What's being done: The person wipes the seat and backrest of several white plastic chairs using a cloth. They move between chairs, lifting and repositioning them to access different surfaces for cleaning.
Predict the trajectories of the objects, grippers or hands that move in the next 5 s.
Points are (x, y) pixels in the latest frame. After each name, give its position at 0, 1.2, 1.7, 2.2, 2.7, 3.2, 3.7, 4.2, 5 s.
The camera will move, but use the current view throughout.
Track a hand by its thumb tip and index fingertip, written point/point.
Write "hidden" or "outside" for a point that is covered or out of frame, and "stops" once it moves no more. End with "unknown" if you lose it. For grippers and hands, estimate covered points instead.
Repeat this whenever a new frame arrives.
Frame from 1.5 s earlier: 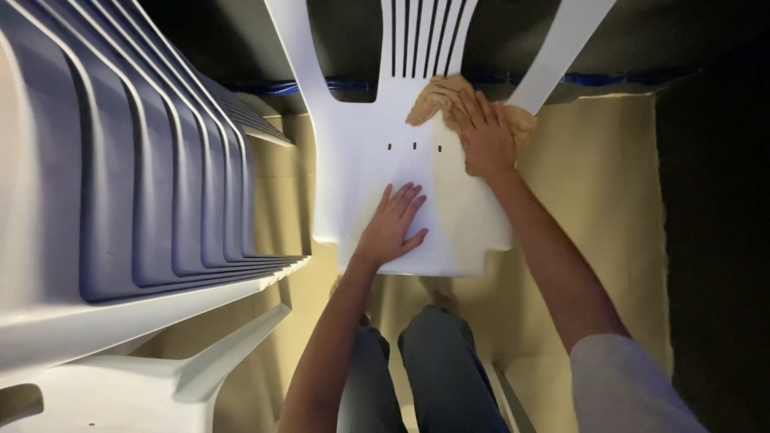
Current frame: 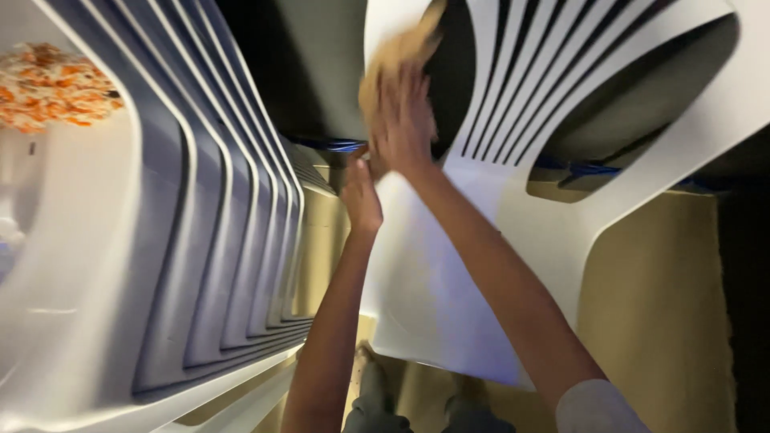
tan cleaning cloth: (399, 60) (445, 11) outside outside outside (572, 162) (580, 68) (568, 41) (489, 51)
white plastic chair: (479, 210) (464, 198) (461, 190) (477, 177) stops
left hand: (359, 159)/(359, 146) (382, 122)/(361, 100) outside outside outside (523, 129)/(549, 57) (481, 180)/(480, 127) (475, 176)/(458, 138) (474, 175)/(457, 138)
right hand: (372, 121)/(387, 81) outside outside outside (706, 29)/outside (574, 181)/(585, 150) (583, 111)/(608, 73) (517, 53)/(527, 17) (479, 73)/(478, 55)

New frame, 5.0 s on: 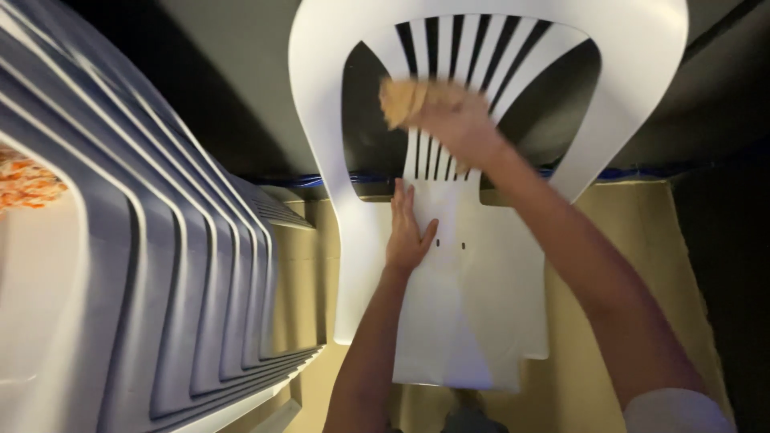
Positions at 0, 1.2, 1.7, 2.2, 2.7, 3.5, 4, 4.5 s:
tan cleaning cloth: (419, 101) (439, 261) (477, 230) (465, 318) (464, 308) (39, 287) (94, 268) (94, 268)
white plastic chair: (440, 210) (440, 210) (440, 210) (440, 210) (440, 210) (440, 210) (445, 217) (462, 223)
left hand: (435, 221)/(409, 186) (426, 269)/(407, 237) (408, 333)/(384, 298) (404, 334)/(385, 304) (475, 409)/(439, 334) (99, 412)/outside (387, 313)/(351, 276) (407, 296)/(388, 272)
right hand: (413, 124)/(407, 106) (427, 299)/(420, 278) (435, 266)/(417, 252) (467, 373)/(446, 340) (485, 332)/(471, 306) (153, 429)/(127, 378) (533, 269)/(551, 252) (537, 310)/(548, 313)

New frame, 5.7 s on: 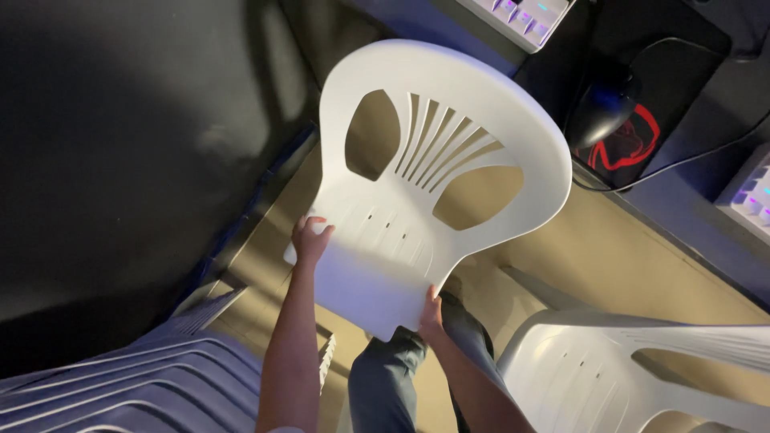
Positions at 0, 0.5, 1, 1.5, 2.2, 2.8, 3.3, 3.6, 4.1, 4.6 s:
white plastic chair: (401, 202) (383, 209) (347, 269) stops
left hand: (333, 226)/(322, 221) (351, 265)/(339, 248) outside outside outside outside outside outside outside outside
right hand: (433, 285)/(424, 289) (396, 265)/(417, 251) outside/(149, 412) outside outside outside outside outside outside outside

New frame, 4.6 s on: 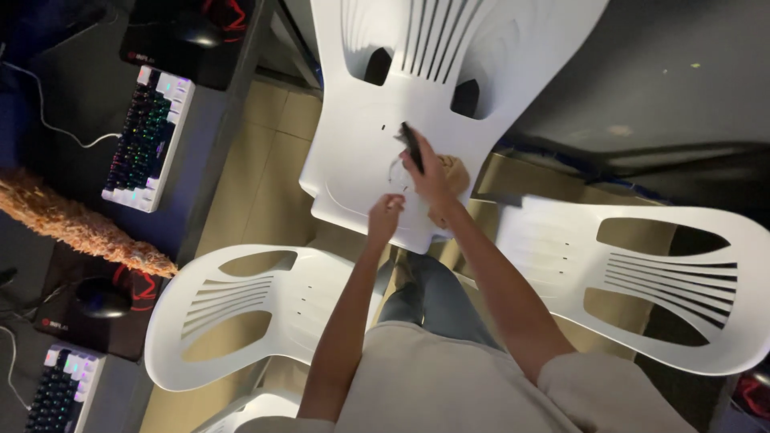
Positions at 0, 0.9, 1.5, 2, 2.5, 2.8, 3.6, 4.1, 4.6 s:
tan cleaning cloth: (450, 180) (435, 183) (328, 169) (304, 210) (262, 178) (211, 219) (137, 318) (146, 291) (295, 169)
clear spray bottle with black trigger: (409, 162) (479, 222) (404, 237) (406, 234) (378, 223) (345, 222) (122, 244) (139, 237) (139, 237)
left hand: (399, 201)/(401, 197) (412, 121)/(410, 119) (313, 110)/(306, 101) (296, 176)/(322, 150) (235, 160)/(225, 142) (193, 192)/(209, 179) (127, 335)/(127, 305) (137, 300)/(140, 275) (249, 190)/(247, 174)
right hand: (400, 156)/(407, 128) (471, 216)/(477, 188) (390, 227)/(381, 216) (392, 221)/(386, 213) (352, 214)/(353, 210) (318, 216)/(312, 212) (93, 261)/(58, 235) (136, 237)/(135, 229) (346, 142)/(345, 140)

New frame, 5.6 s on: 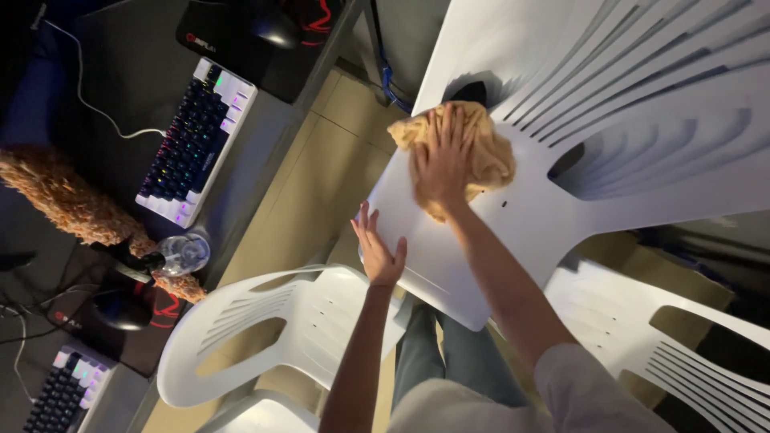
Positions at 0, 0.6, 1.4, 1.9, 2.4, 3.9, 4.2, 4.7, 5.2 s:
tan cleaning cloth: (463, 150) (413, 234) (448, 223) (545, 195) (509, 246) (636, 213) outside outside outside
left hand: (403, 237)/(375, 212) (417, 271)/(403, 245) (439, 263)/(425, 230) (494, 290)/(486, 259) (496, 294)/(485, 259) (612, 245)/(631, 208) outside outside outside
right hand: (413, 145)/(425, 114) (401, 288)/(389, 260) (414, 275)/(414, 243) (525, 204)/(535, 176) (471, 284)/(481, 252) (615, 231)/(627, 212) (726, 164)/(763, 138) outside outside

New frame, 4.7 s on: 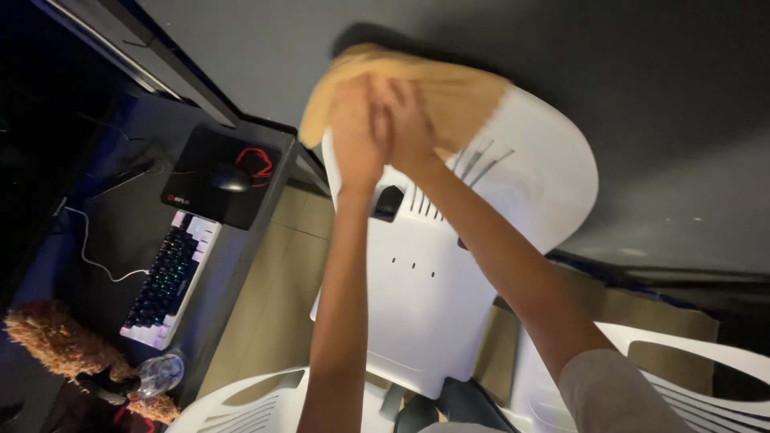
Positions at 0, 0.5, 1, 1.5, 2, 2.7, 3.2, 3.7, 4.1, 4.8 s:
tan cleaning cloth: (403, 99) (389, 98) (352, 217) (406, 223) (430, 118) (428, 223) (508, 126) (447, 224) (427, 247) (307, 301)
left hand: (379, 107)/(362, 76) (394, 118)/(383, 98) (366, 231)/(354, 221) (428, 247)/(425, 240) (456, 158)/(452, 149) (452, 242)/(446, 226) (521, 170)/(517, 155) (455, 227)/(448, 214) (424, 258)/(423, 251) (318, 309)/(291, 288)
right hand: (373, 119)/(374, 79) (376, 116)/(382, 98) (355, 231)/(347, 216) (417, 252)/(415, 234) (454, 155)/(449, 143) (446, 245)/(446, 235) (499, 185)/(504, 169) (468, 220)/(465, 204) (429, 262)/(434, 242) (304, 301)/(297, 288)

